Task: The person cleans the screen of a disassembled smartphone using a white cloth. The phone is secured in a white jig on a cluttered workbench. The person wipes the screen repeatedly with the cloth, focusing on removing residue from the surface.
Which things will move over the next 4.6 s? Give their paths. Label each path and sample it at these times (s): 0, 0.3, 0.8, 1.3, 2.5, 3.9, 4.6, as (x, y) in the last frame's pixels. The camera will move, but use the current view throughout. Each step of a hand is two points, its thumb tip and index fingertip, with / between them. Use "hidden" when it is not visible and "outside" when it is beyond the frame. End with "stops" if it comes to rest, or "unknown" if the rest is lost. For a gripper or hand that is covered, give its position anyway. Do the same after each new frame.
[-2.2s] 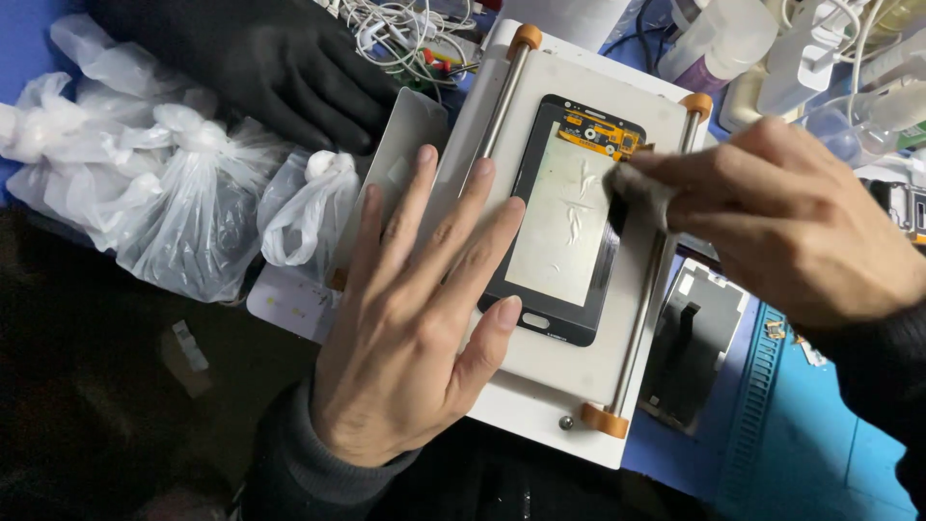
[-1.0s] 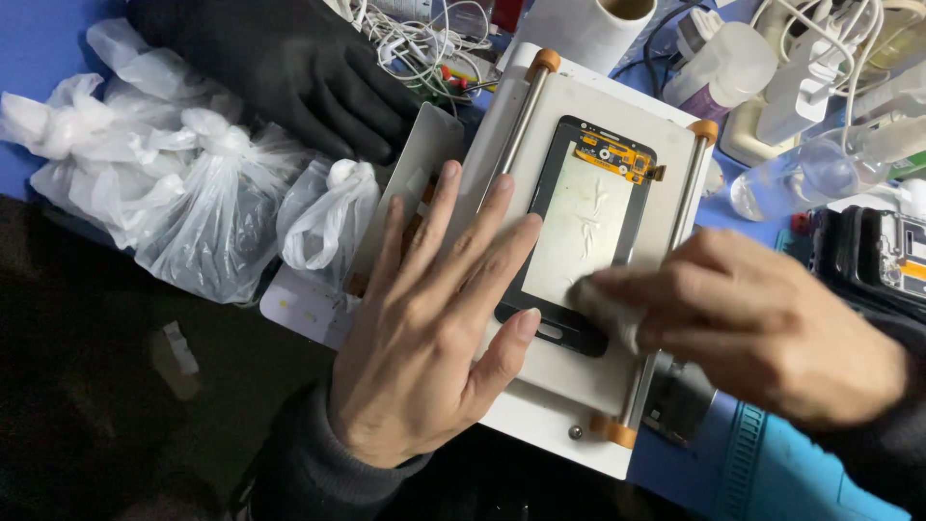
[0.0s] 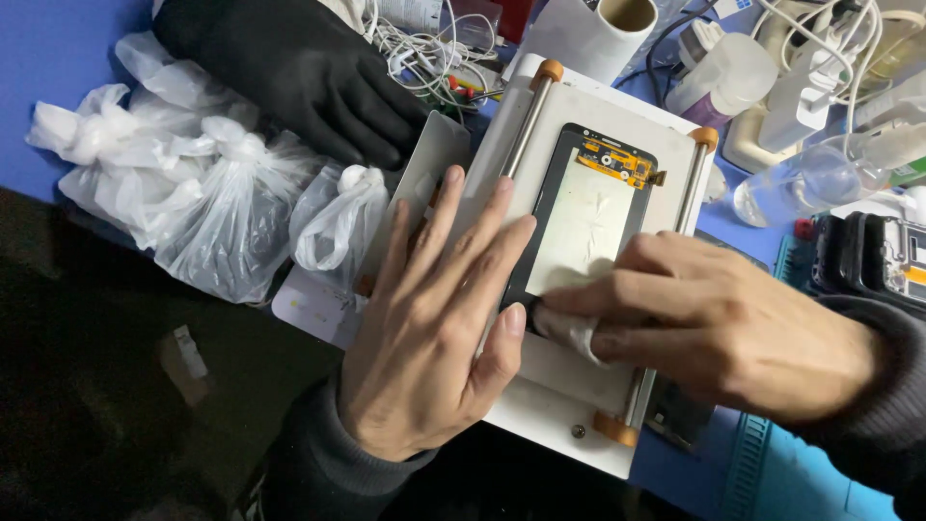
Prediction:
white cleaning cloth: (567, 330) (579, 203) (573, 179) (555, 208) (581, 165) (654, 292) (615, 160)
left hand: (512, 317)/(527, 219) (514, 314)/(526, 223) (508, 312)/(501, 200) (512, 319)/(509, 211) (523, 329)/(542, 235) (565, 402)/(556, 238) (571, 388)/(558, 236)
right hand: (619, 328)/(609, 333) (602, 244)/(587, 233) (608, 210)/(596, 206) (588, 248)/(575, 233) (616, 193)/(606, 164) (683, 329)/(665, 311) (651, 177)/(627, 168)

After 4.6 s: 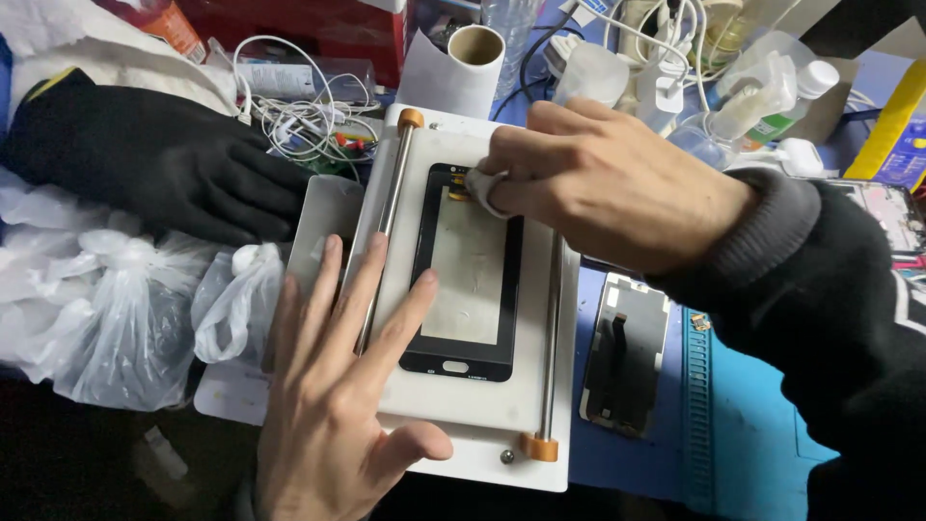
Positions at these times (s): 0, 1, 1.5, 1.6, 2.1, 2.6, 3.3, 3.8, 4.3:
white cleaning cloth: (486, 191) (451, 174) (449, 170) (445, 164) (494, 142) (453, 129) (473, 133) (487, 139) (432, 138)
left hand: (443, 436)/(437, 279) (432, 444)/(429, 278) (437, 443)/(425, 278) (428, 435)/(418, 273) (435, 438)/(413, 274) (431, 440)/(414, 277) (435, 431)/(411, 276) (443, 437)/(413, 266) (446, 437)/(428, 285)
right hand: (521, 199)/(499, 195) (493, 176)/(468, 179) (494, 168)/(477, 182) (482, 158)/(466, 163) (505, 161)/(511, 160) (466, 151)/(487, 153) (481, 155)/(485, 153) (496, 159)/(502, 161) (436, 162)/(448, 153)

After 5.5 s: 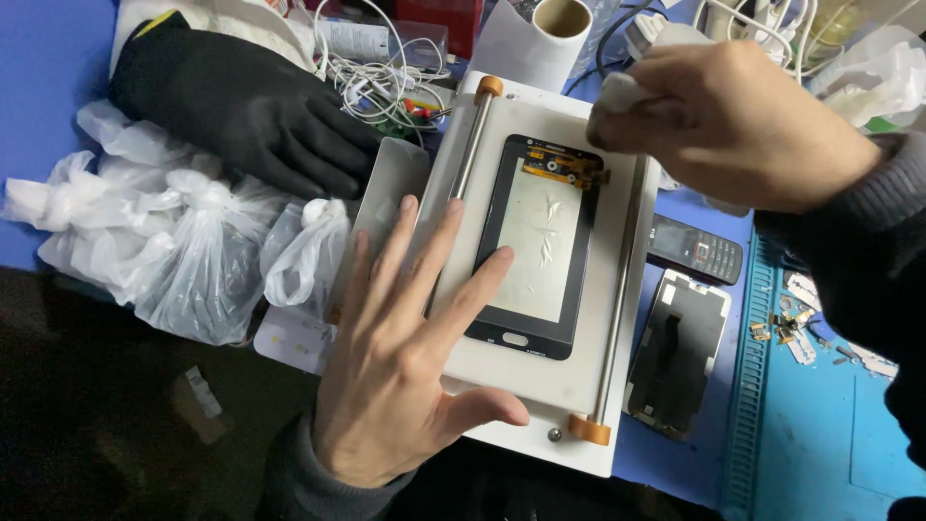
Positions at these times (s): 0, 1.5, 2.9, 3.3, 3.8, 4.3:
white cleaning cloth: (616, 98) (650, 247) (594, 351) (595, 351) (481, 322) (474, 319)
left hand: (526, 406)/(514, 253) (524, 401)/(500, 240) (517, 407)/(490, 232) (497, 418)/(491, 234) (481, 437)/(474, 222) (493, 439)/(471, 223)
right hand: (614, 135)/(605, 124) (674, 245)/(674, 256) (625, 340)/(622, 344) (630, 358)/(617, 356) (545, 348)/(530, 331) (527, 354)/(524, 336)

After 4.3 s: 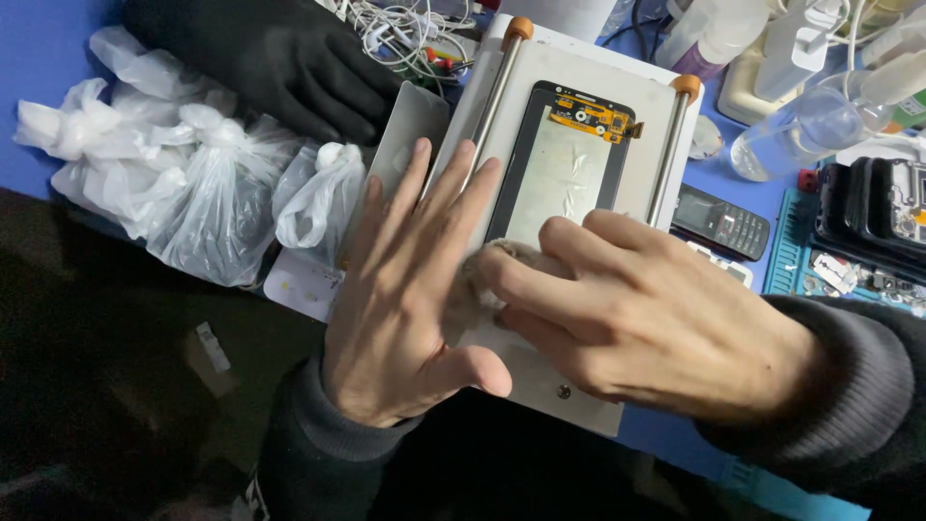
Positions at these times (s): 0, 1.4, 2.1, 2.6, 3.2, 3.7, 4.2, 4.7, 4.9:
white cleaning cloth: (486, 278) (518, 305) (545, 313) (637, 317) (640, 301) (588, 281) (626, 220) (638, 219) (569, 182)
left hand: (504, 388)/(492, 172) (523, 393)/(512, 179) (515, 399)/(513, 185) (505, 393)/(513, 195) (508, 378)/(519, 198) (517, 377)/(512, 198) (510, 374)/(506, 209) (545, 379)/(511, 235) (547, 382)/(512, 231)
right hand: (538, 317)/(537, 298) (561, 349)/(553, 320) (601, 364)/(582, 330) (668, 347)/(661, 360) (675, 318)/(670, 331) (635, 320)/(603, 300) (660, 225)/(645, 244) (670, 226)/(674, 255) (636, 210)/(592, 197)

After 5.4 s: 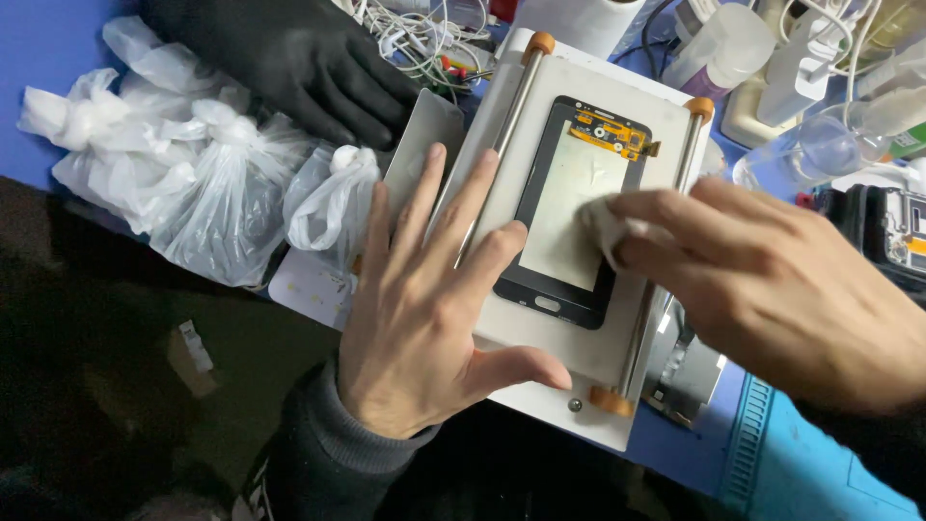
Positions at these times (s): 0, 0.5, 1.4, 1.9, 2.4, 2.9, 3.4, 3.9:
white cleaning cloth: (608, 227) (610, 315) (615, 331) (608, 359) (610, 380) (638, 244) (640, 267) (667, 184)
left hand: (566, 381)/(528, 236) (561, 380)/(526, 238) (568, 381)/(544, 196) (563, 378)/(540, 201) stops
right hand: (662, 268)/(624, 241) (669, 315)/(648, 323) (687, 336)/(655, 337) (670, 374)/(662, 359) (670, 378)/(654, 370) (697, 257)/(677, 269) (702, 271)/(676, 283) (696, 188)/(695, 192)

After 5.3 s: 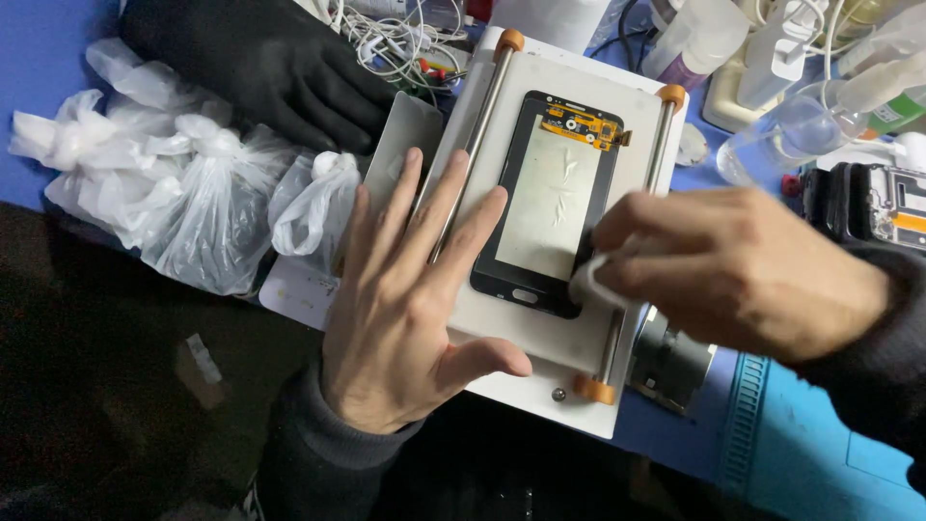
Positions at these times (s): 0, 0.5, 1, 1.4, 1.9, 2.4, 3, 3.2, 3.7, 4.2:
white cleaning cloth: (595, 281) (621, 196) (622, 169) (597, 263) (587, 107) (582, 107) (573, 108) (581, 114) (577, 106) (572, 105)
right hand: (632, 239)/(633, 257) (657, 192)/(646, 205) (649, 176)/(648, 192) (636, 228)/(624, 241) (628, 96)/(600, 104) (615, 97)/(592, 104) (598, 100)/(590, 101) (598, 105)/(590, 103) (591, 105)/(584, 102) (601, 99)/(579, 95)

